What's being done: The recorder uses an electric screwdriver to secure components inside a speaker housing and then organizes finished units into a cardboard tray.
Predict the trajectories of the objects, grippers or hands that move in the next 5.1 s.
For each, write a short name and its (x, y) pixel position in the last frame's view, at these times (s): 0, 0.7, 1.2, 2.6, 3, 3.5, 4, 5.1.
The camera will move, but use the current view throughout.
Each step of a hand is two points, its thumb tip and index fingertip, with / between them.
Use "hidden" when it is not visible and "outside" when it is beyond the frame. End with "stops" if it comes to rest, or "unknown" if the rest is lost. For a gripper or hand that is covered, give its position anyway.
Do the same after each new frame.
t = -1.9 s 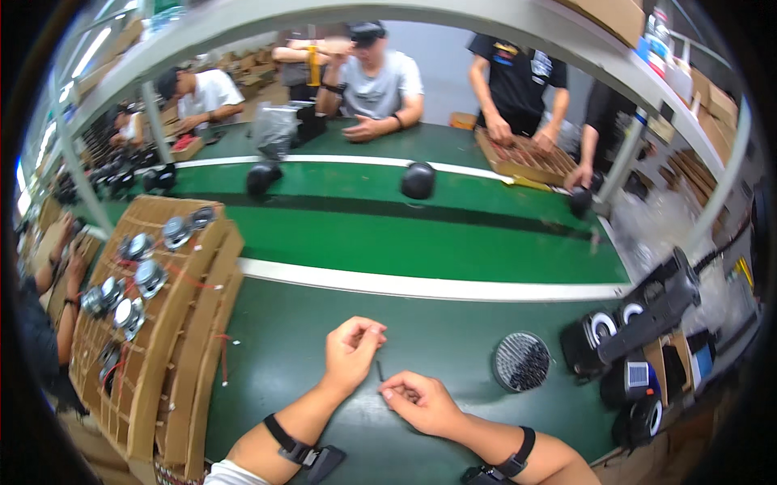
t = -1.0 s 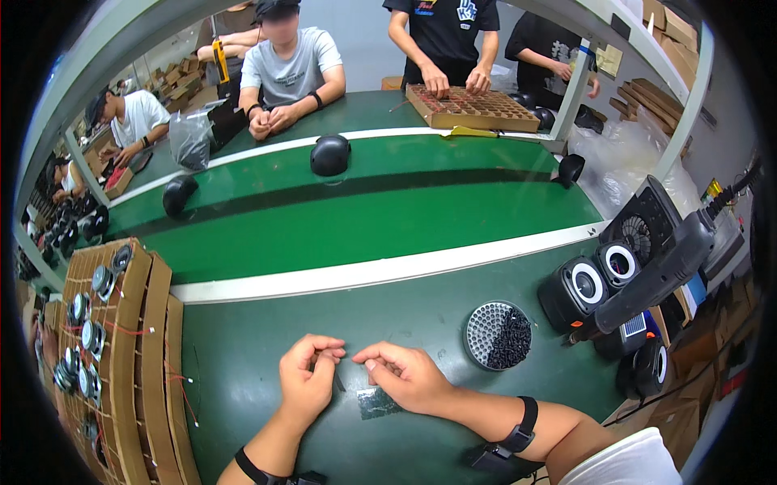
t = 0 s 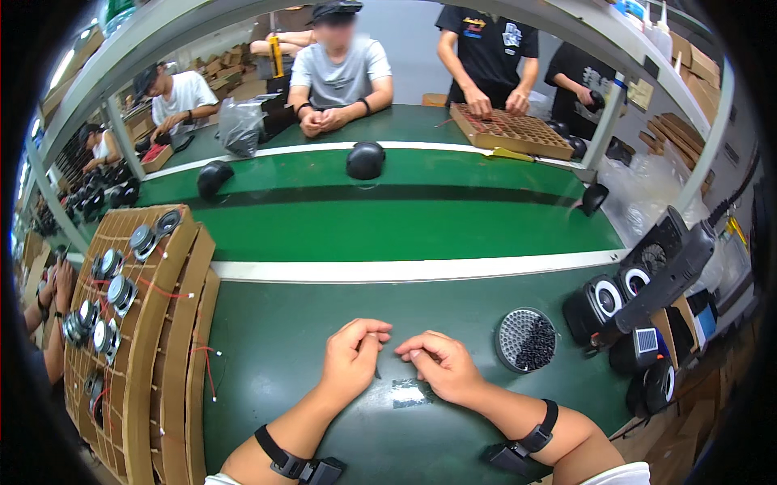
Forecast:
right hand: (412, 349)/(398, 350) (420, 353)/(409, 352) (412, 350)/(400, 347) (408, 363)/(398, 359) (407, 364)/(395, 360) (408, 362)/(396, 360) (399, 366)/(388, 363) (398, 367)/(385, 362)

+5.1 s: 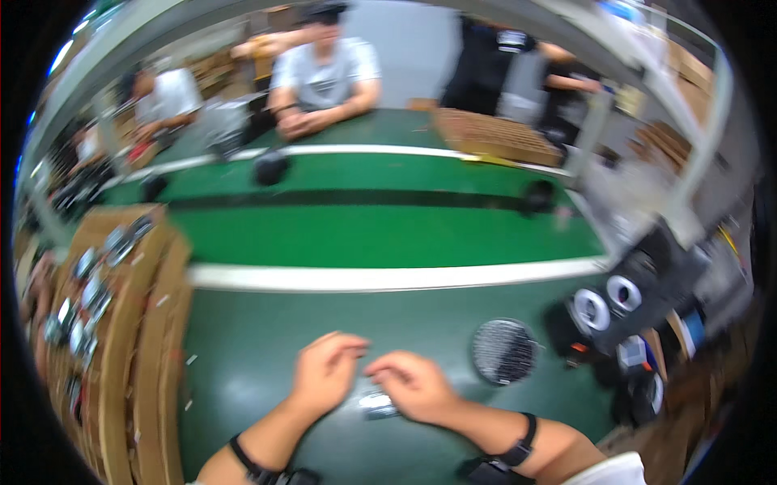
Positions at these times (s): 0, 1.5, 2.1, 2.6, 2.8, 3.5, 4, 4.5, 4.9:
left hand: (349, 349)/(363, 345) (405, 359)/(399, 347) (407, 359)/(401, 346) (405, 359)/(400, 346) (404, 360)/(400, 347) (402, 358)/(400, 347) stops
right hand: (381, 375)/(369, 370) (406, 363)/(421, 357) (408, 363)/(424, 358) (406, 362)/(422, 356) (407, 361)/(422, 356) (407, 361)/(422, 356) (407, 359)/(422, 355) stops

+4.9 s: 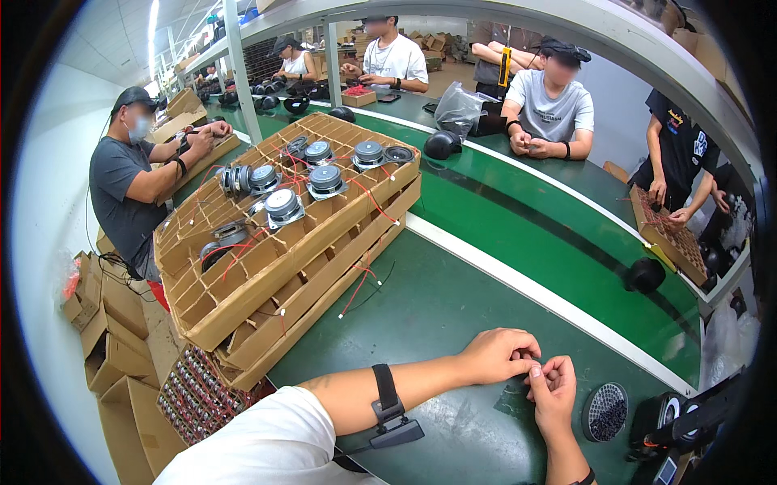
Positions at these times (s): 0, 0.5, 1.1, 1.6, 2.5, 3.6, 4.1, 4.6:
right hand: (534, 367)/(544, 370) (534, 367)/(544, 371) (532, 370)/(542, 373) (532, 369)/(543, 373) (519, 373)/(529, 374) (519, 364)/(527, 370) stops

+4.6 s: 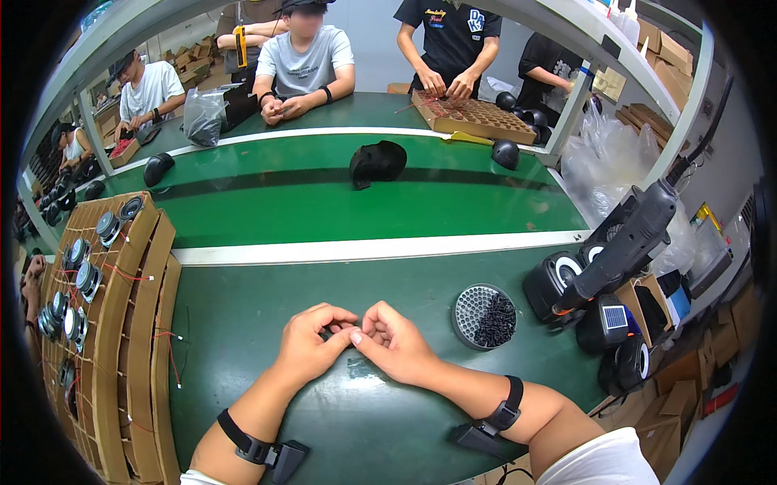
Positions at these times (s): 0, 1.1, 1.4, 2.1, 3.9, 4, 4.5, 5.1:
left hand: (354, 332)/(353, 319) (357, 335)/(352, 323) (358, 331)/(352, 317) (356, 330)/(356, 314) (381, 298)/(377, 296) (385, 298)/(381, 296) (377, 317)/(373, 314) (375, 318)/(372, 315)
right hand: (351, 334)/(365, 333) (354, 339)/(368, 337) (353, 335)/(366, 330) (357, 336)/(369, 333) (384, 303)/(379, 290) (388, 300)/(382, 286) (380, 321)/(379, 309) (377, 327)/(375, 315)

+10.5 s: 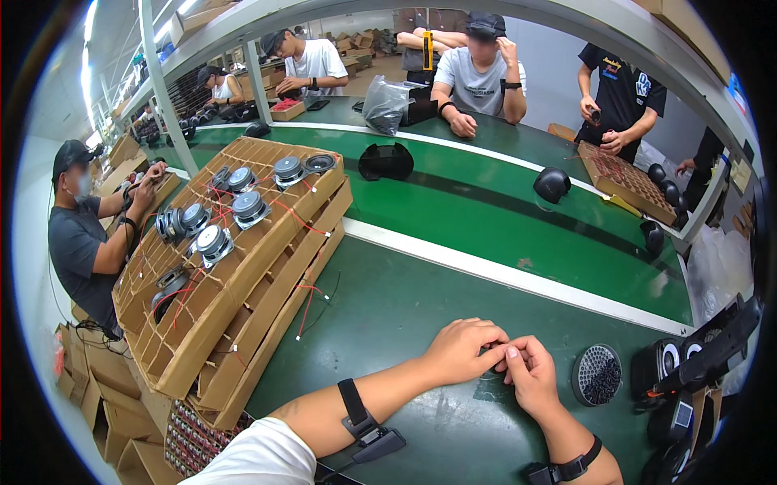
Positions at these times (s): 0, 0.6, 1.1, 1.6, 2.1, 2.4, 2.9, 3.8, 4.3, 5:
right hand: (508, 348)/(503, 352) (507, 349)/(502, 351) (508, 348)/(503, 351) (510, 347)/(504, 350) (510, 347)/(504, 351) (510, 347)/(504, 351) (510, 347)/(504, 351) (500, 334)/(497, 338) (503, 335)/(503, 332) outside

